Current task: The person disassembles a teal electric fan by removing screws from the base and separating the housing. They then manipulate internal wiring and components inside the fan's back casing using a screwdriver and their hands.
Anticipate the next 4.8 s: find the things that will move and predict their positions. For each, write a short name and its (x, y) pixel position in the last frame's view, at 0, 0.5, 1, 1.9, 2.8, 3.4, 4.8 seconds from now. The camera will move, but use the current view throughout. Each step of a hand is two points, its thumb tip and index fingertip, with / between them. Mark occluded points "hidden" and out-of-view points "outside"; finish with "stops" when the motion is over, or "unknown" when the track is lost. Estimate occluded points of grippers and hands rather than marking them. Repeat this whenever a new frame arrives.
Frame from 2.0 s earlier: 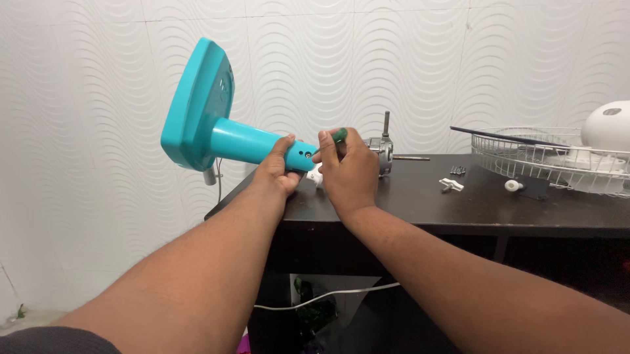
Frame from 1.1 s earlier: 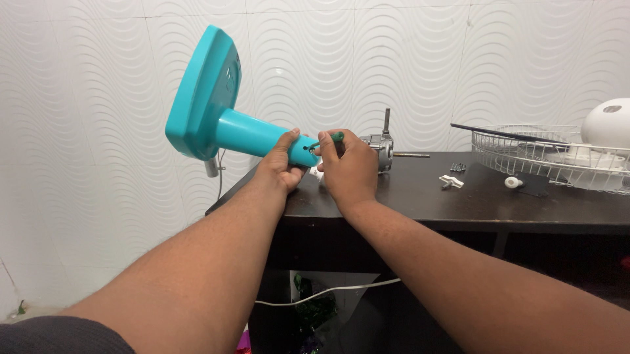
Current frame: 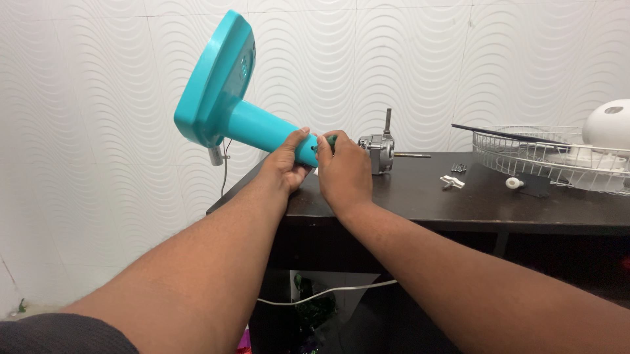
teal fan base with neck: (233, 104) (232, 108) (226, 117) (240, 105) (239, 101) (240, 99) (237, 90)
green-handled screwdriver: (330, 142) (354, 135) (351, 133) (349, 133) (345, 134) (336, 137) (329, 143)
right hand: (319, 138)/(322, 145) (355, 119)/(348, 141) (353, 120)/(346, 139) (350, 120)/(344, 141) (340, 121)/(336, 139) (326, 129)/(329, 138) (316, 144)/(315, 138)

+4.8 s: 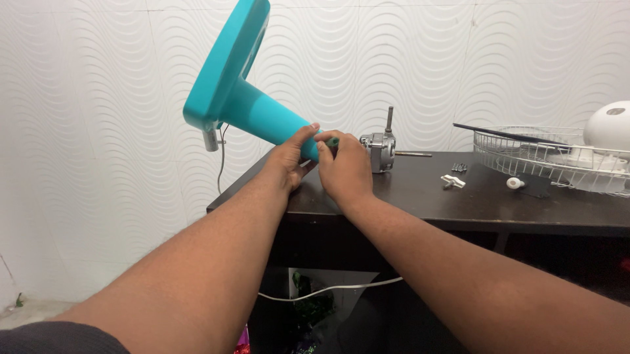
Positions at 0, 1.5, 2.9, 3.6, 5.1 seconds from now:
teal fan base with neck: (242, 88) (246, 87) (247, 83) (238, 83) (228, 105)
green-handled screwdriver: (333, 144) (351, 147) hidden hidden (389, 178)
left hand: (317, 126)/(309, 134) (320, 128)/(313, 133) (312, 129)/(300, 134) (311, 125)/(300, 130) (304, 128)/(297, 137)
right hand: (320, 144)/(319, 138) (341, 138)/(329, 154) (315, 157)/(304, 154) (321, 148)/(309, 151) (442, 187)/(434, 173)

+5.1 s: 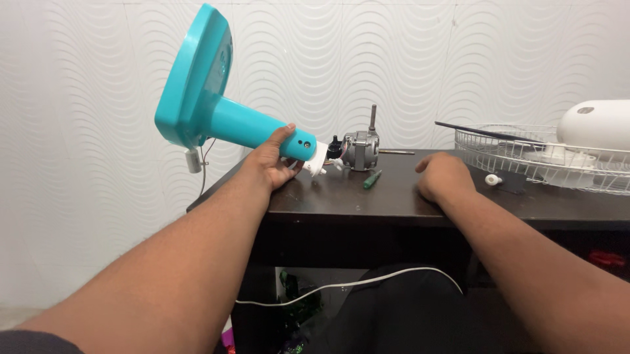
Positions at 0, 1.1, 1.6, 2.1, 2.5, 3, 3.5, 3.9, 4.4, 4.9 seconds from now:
teal fan base with neck: (215, 100) (219, 111) (225, 100) (230, 101) (231, 100) (227, 98) (236, 91) (239, 85) stops
white wing-head bolt: hidden (332, 120) (339, 122) (322, 130) (319, 133) (316, 135) (320, 140) stops
left hand: (293, 126)/(285, 134) (293, 125)/(294, 135) (300, 127)/(298, 133) (303, 129)/(303, 137) (303, 129)/(301, 137) (303, 128)/(298, 136) (309, 133)/(308, 136) (311, 135)/(308, 137) (308, 134)/(303, 136) (305, 126)/(303, 134)
right hand: (429, 186)/(421, 172) (332, 127)/(339, 122) (340, 130)/(345, 130) (327, 136)/(330, 134) (324, 139)/(328, 140) (319, 142)/(325, 144) (320, 144)/(328, 155) (327, 144)/(329, 141) (341, 152)/(331, 147) (336, 156)/(333, 139)

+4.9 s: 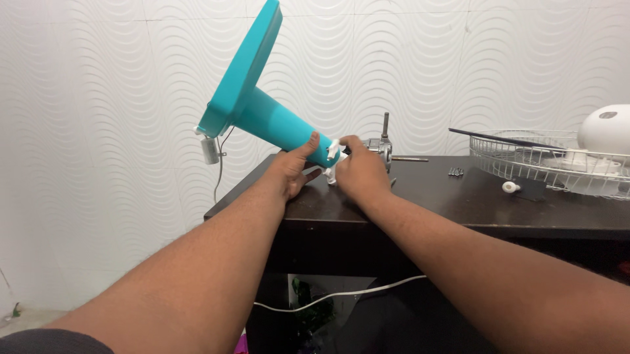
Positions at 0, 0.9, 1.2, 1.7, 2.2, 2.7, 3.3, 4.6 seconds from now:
teal fan base with neck: (251, 94) (248, 95) (247, 97) (245, 96) (260, 88) (276, 87) (267, 85) (279, 85)
left hand: (317, 133)/(314, 140) (312, 131)/(311, 140) (311, 131)/(308, 142) (310, 130)/(310, 140) (321, 135)/(318, 141) (329, 139)/(325, 139) (323, 138)/(315, 139) (331, 141)/(325, 139)
right hand: (347, 162)/(344, 144) (344, 164)/(336, 158) (333, 167)/(333, 142) (338, 168)/(331, 156) (331, 162)/(340, 146) (347, 148)/(349, 152) (331, 153)/(345, 164) (341, 145)/(345, 172)

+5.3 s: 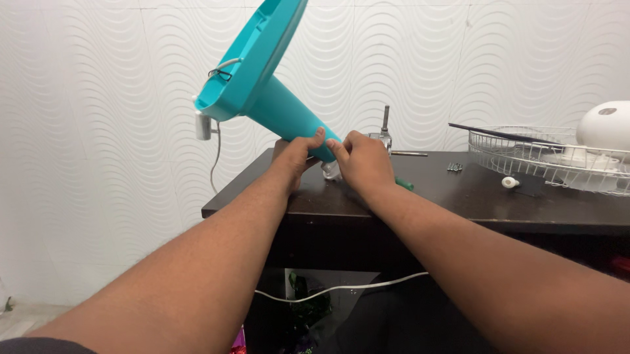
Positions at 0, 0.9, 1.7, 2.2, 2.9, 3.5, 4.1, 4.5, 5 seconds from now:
teal fan base with neck: (262, 79) (266, 78) (271, 81) (276, 83) (276, 82) (269, 84) (261, 80) (267, 81) (260, 79)
white wing-head bolt: hidden (330, 143) (340, 141) (337, 151) (336, 150) (334, 145) (335, 145) (338, 153) (332, 143)
right hand: (329, 143)/(347, 156) (327, 143)/(343, 152) (339, 139)/(343, 161) (340, 145)/(345, 146) (341, 144)/(333, 155) (330, 145)/(344, 160) (329, 148)/(346, 162) (344, 133)/(335, 159) (328, 149)/(347, 148)

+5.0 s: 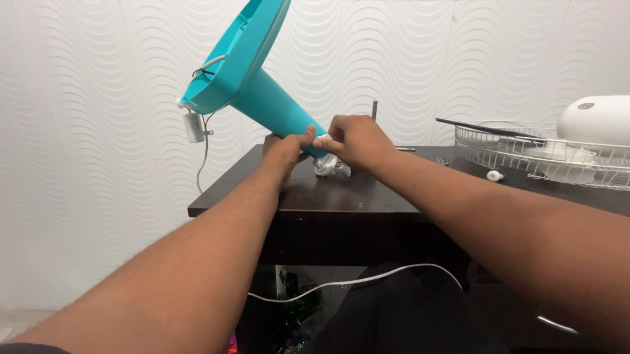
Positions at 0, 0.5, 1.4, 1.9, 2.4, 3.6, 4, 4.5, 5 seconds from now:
teal fan base with neck: (248, 73) (251, 70) (254, 71) (251, 69) (254, 68) (254, 72) (263, 75) (260, 74) (256, 73)
right hand: (319, 144)/(338, 143) (316, 132)/(339, 144) (337, 133)/(328, 150) (324, 133)/(336, 155) (331, 130)/(334, 151) (325, 141)/(338, 138) (320, 151)/(339, 147) (332, 133)/(322, 148) (320, 136)/(337, 145)

